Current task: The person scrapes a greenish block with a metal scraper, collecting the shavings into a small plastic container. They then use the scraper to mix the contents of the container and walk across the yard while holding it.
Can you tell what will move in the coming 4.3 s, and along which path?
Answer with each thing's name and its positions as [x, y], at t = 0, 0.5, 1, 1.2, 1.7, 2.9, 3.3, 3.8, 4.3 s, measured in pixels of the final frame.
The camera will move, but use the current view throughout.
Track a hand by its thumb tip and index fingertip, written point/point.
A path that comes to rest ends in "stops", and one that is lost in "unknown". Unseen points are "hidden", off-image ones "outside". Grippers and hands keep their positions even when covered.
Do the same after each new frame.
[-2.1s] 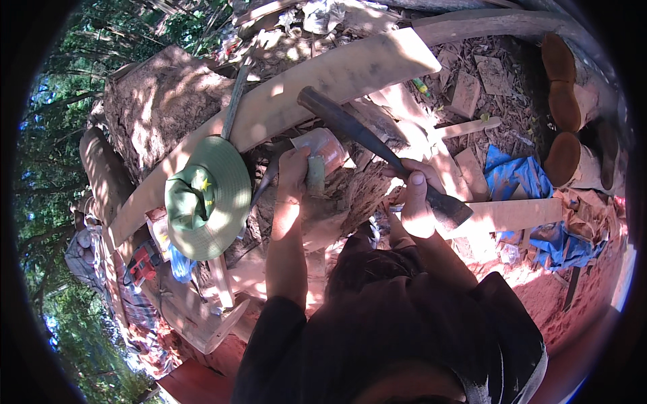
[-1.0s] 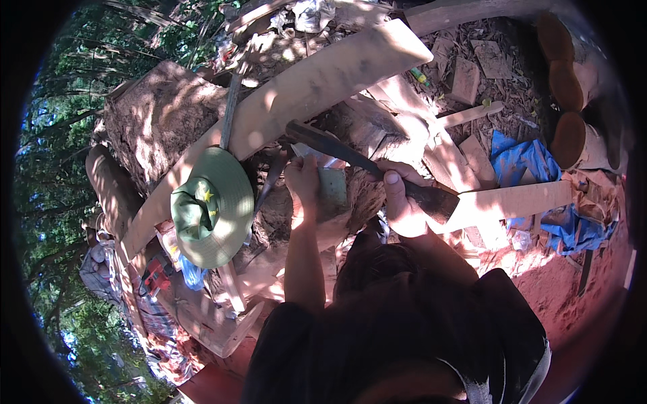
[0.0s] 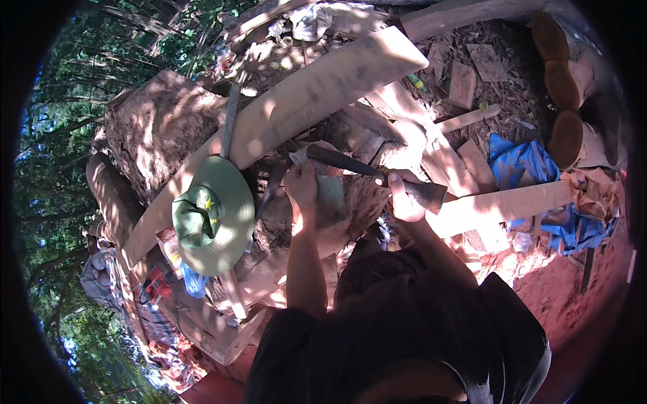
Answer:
large metal chisel scraper with wooden handle: [374, 174] [389, 153] [398, 145] [377, 171] [389, 160] [377, 172] [374, 178] [394, 155] [374, 177]
greenish flat block: [330, 196] [331, 207] [320, 186] [323, 187] [322, 194] [344, 213] [345, 209] [312, 188] [325, 203]
left hand: [310, 162]/[315, 167] [313, 170]/[320, 170] [308, 156]/[310, 155] [311, 159]/[315, 157] [310, 161]/[314, 162] [328, 176]/[328, 174] [327, 171]/[329, 170] [303, 156]/[310, 154] [312, 169]/[316, 170]
right hand: [389, 176]/[382, 175] [421, 160]/[409, 155] [419, 164]/[409, 158] [394, 166]/[385, 165] [419, 171]/[406, 169] [400, 179]/[392, 175] [396, 183]/[390, 177] [428, 188]/[418, 170] [395, 182]/[390, 175]

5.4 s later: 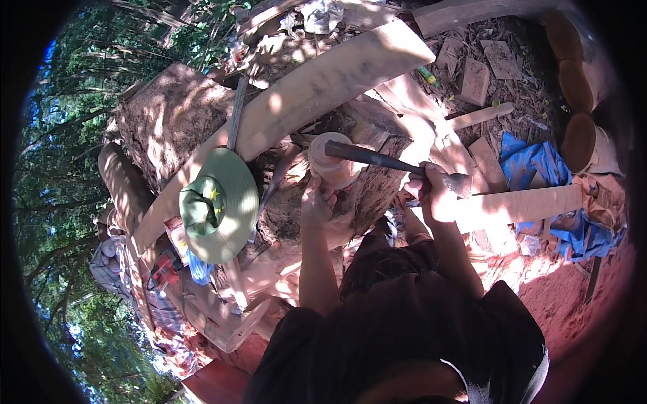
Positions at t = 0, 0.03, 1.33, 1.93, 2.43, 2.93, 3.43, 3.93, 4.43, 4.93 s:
large metal chisel scraper with wooden handle: [396, 165] [400, 165] [422, 155] [425, 167] [419, 168] [408, 170] [415, 164] [405, 174] [383, 179] [360, 180]
small translucent plastic container: [335, 160] [334, 159] [317, 149] [343, 175] [333, 173] [351, 183] [330, 178] [330, 182] [306, 194] [312, 195]
greenish flat block: hidden hidden [337, 230] [340, 238] [325, 213] [328, 224] [331, 235] [333, 246] [328, 243] [328, 243]
left hand: [316, 174]/[322, 180] [316, 174]/[321, 180] [322, 181]/[319, 178] [351, 204]/[341, 187] [308, 167]/[306, 163] [327, 185]/[330, 169] [320, 194]/[314, 172] [308, 202]/[312, 202] [300, 218]/[294, 213] [300, 219]/[300, 215]
right hand: [434, 163]/[424, 161] [437, 163]/[427, 162] [463, 158]/[451, 162] [457, 168]/[447, 168] [457, 176]/[445, 175] [447, 170]/[434, 174] [445, 166]/[433, 167] [441, 175]/[430, 177] [424, 172]/[412, 173] [387, 170]/[378, 175]

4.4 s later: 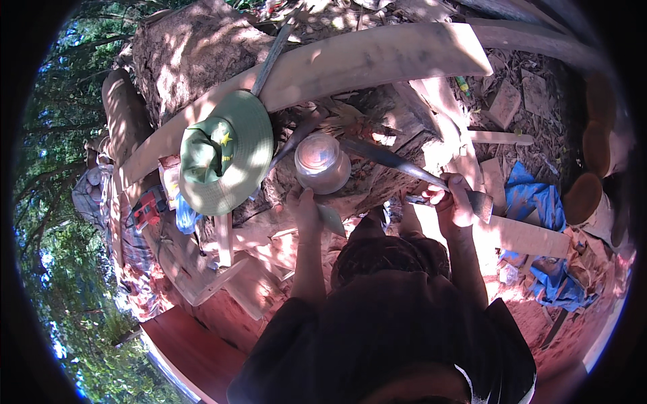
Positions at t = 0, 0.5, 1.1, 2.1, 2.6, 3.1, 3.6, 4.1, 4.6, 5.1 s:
large metal chisel scraper with wooden handle: [417, 172] [391, 166] [388, 159] hidden hidden [380, 167] [405, 173] [387, 196] [403, 197] [398, 198]
small translucent plastic container: [322, 163] [327, 165] [328, 167] hidden hidden [320, 168] [327, 169] [312, 174] [312, 175] [310, 181]
left hand: [309, 185]/[304, 179] [308, 187]/[309, 183] [310, 186]/[310, 180] [358, 143]/[360, 136] [364, 140]/[365, 134] [302, 185]/[302, 180] [306, 188]/[308, 184] [294, 197]/[292, 192] [302, 177]/[308, 178] [290, 196]/[296, 195]
right hand: [458, 178]/[446, 175] [422, 164]/[411, 166] [429, 162]/[417, 161] [431, 160]/[418, 155] [426, 160]/[414, 158] [427, 171]/[411, 170] [451, 174]/[439, 175] [417, 195]/[407, 199] [438, 184]/[427, 189] [425, 194]/[418, 200]

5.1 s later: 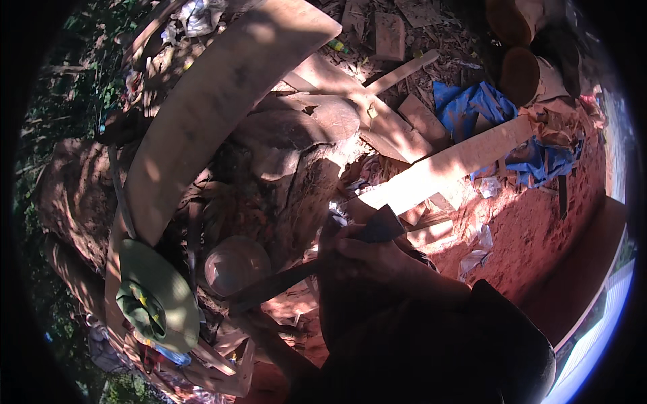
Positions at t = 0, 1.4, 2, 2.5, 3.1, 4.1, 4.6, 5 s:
large metal chisel scraper with wooden handle: [311, 268] [290, 243] [281, 238] [287, 230] [329, 164] [297, 218] [326, 176] [327, 184]
small translucent plastic container: [238, 269] [244, 255] [247, 253] [246, 251] [225, 261] [223, 258] [232, 252] [232, 250]
greenish flat block: hidden [277, 305] [279, 299] [280, 297] [260, 322] [265, 322] [283, 301] [281, 297]
left hand: [230, 297]/[236, 289] [236, 283]/[237, 277] [238, 280]/[240, 275] [237, 279]/[238, 273] [216, 296]/[221, 291] [227, 285]/[232, 282] [243, 274]/[247, 268] [243, 271]/[247, 266]
right hand: [339, 243]/[336, 252] [330, 221]/[317, 226] [337, 220]/[321, 227] [329, 208]/[316, 211] [400, 156]/[380, 162] [357, 194]/[341, 202] [379, 183]/[361, 192] [376, 190]/[360, 196]

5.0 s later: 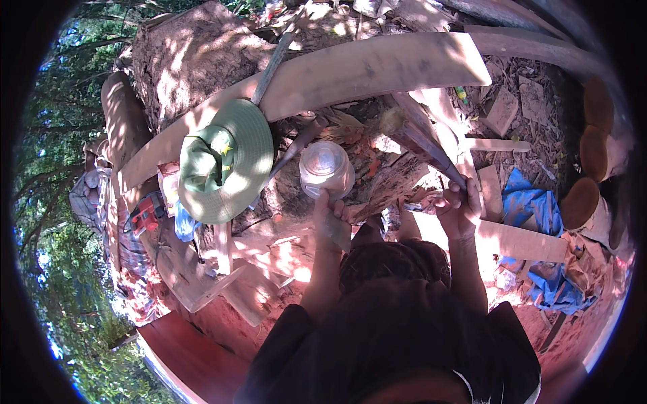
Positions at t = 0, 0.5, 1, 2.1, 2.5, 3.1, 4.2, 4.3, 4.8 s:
large metal chisel scraper with wooden handle: [441, 162] [406, 179] [485, 128] [394, 187] [406, 184] [407, 143] hidden hidden hidden
small translucent plastic container: [327, 170] [325, 171] [325, 164] [327, 163] [329, 162] [297, 160] [342, 145] [347, 145] [393, 168]
greenish flat block: [336, 230] [343, 225] [339, 227] [342, 218] [342, 228] [333, 257] hidden hidden hidden
left hand: [322, 191]/[329, 189] [324, 185]/[330, 189] [326, 186]/[330, 187] [322, 180]/[329, 184] [324, 182]/[329, 183] [315, 200]/[315, 188] [330, 195]/[341, 179] [330, 192]/[341, 178] [357, 194]/[368, 189]
right hand: [466, 184]/[456, 181] [447, 182]/[437, 179] [515, 175]/[502, 165] [441, 178]/[430, 179] [449, 183]/[439, 183] [448, 147]/[440, 153] [396, 128]/[379, 123] [396, 127]/[379, 122] [435, 181]/[417, 162]

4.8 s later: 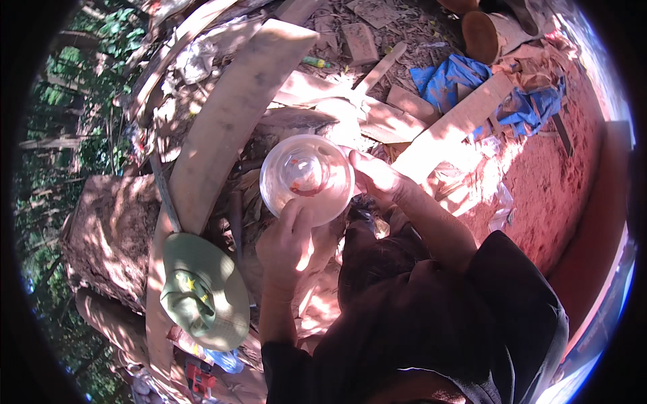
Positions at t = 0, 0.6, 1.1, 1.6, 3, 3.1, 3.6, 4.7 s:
small translucent plastic container: [307, 179] [393, 169] [390, 178] [386, 188] [507, 161] [519, 142] [549, 117] [571, 131]
left hand: [303, 224]/[306, 213] [363, 192]/[363, 181] [392, 185]/[383, 185] [343, 196]/[342, 205] [505, 171]/[508, 176] [517, 150]/[519, 155] [547, 126]/[549, 130] [573, 138]/[574, 140]
right hand: [346, 153]/[321, 153] [427, 196]/[421, 161] [465, 228]/[461, 206] [581, 343]/[599, 300] unknown

